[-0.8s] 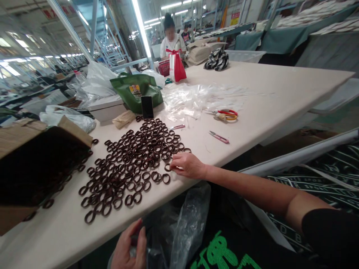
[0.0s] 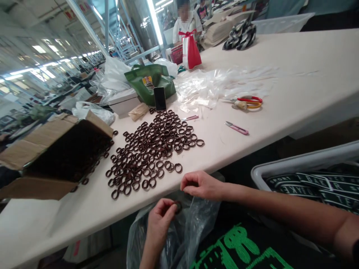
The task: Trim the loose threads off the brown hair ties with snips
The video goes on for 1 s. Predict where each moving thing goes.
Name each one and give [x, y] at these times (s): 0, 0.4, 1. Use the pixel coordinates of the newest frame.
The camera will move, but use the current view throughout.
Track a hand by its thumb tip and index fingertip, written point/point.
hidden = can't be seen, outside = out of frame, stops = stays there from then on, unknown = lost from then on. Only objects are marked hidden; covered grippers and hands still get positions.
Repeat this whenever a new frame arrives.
small bunch of brown hair ties: [171, 167] [167, 167] [150, 190]
left hand: [175, 204]/[175, 207] [145, 217]/[139, 208] [142, 204]/[145, 213]
right hand: [186, 191]/[182, 191] [175, 176]/[169, 166] [171, 200]/[160, 193]

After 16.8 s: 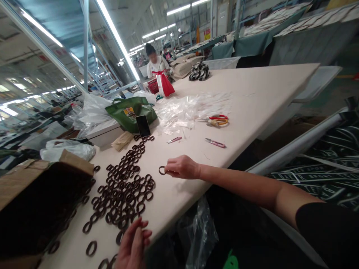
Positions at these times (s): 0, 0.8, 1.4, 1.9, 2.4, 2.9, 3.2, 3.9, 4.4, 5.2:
pink thread snips: [215, 143] [215, 143] [215, 143] [215, 143] [215, 143] [215, 143] [215, 142] [215, 140] [211, 149] [191, 194]
brown hair tie: [163, 170] [158, 203] [164, 205] [166, 206] [155, 197] [167, 199] [162, 200] [164, 198] [168, 199] [178, 203]
left hand: [138, 227]/[138, 222] [157, 208]/[157, 208] [166, 210]/[162, 211] [168, 206]/[164, 207] [156, 198]/[152, 198] [166, 197]/[165, 201] [160, 200]/[159, 205] [164, 201]/[160, 203] [170, 201]/[166, 203] [178, 205]/[176, 207]
right hand: [168, 171]/[167, 172] [167, 200]/[162, 203] [171, 203]/[167, 203] [174, 206]/[172, 204] [165, 196]/[160, 195] [172, 198]/[173, 201] [200, 151]/[199, 146] [214, 140]/[215, 141] [208, 148]/[206, 151] [184, 191]/[189, 205]

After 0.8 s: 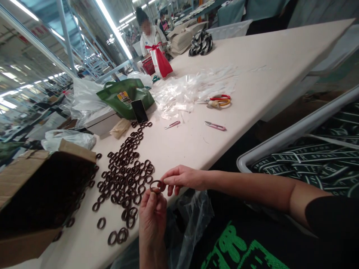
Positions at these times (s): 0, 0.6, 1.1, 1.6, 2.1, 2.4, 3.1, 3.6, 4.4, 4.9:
pink thread snips: [216, 126] [216, 126] [216, 126] [216, 126] [216, 126] [216, 125] [215, 123] [209, 132] [186, 178] [186, 180]
brown hair tie: [156, 186] [162, 188] [164, 188] [154, 180] [166, 182] [160, 183] [162, 181] [166, 182] [176, 185] [178, 186]
left hand: [154, 192]/[155, 191] [162, 193]/[160, 193] [166, 189]/[162, 190] [154, 182]/[150, 182] [163, 181]/[163, 184] [157, 184]/[157, 188] [160, 185]/[158, 186] [166, 185]/[163, 186] [175, 188]/[174, 189] [177, 188]/[176, 189]
right hand: [163, 184]/[159, 186] [167, 187]/[164, 186] [171, 188]/[169, 187] [163, 179]/[158, 178] [169, 182]/[170, 184] [199, 135]/[198, 130] [214, 123]/[215, 124] [206, 132]/[205, 135] [180, 175]/[186, 187] [178, 178]/[186, 187]

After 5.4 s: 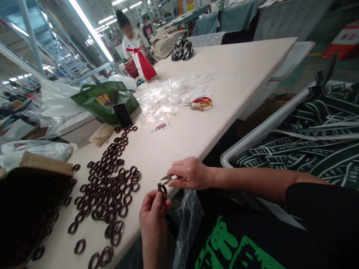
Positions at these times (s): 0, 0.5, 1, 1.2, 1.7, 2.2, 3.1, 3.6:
pink thread snips: [172, 177] [173, 181] [173, 178] [172, 181] [186, 143] stops
brown hair tie: [163, 191] [167, 192] [165, 191] [168, 191] [168, 200] [162, 227] outside [136, 265]
left hand: [162, 192]/[160, 195] [166, 191]/[165, 194] [161, 190]/[161, 192] [164, 192]/[163, 192] [164, 201]/[167, 203] [161, 242]/[161, 242] outside outside/[127, 264]
right hand: [169, 186]/[170, 179] [168, 185]/[175, 181] [168, 185]/[171, 181] [169, 185]/[171, 184] [171, 167]/[162, 160] [165, 226]/[157, 234] outside [141, 260]/[136, 261]

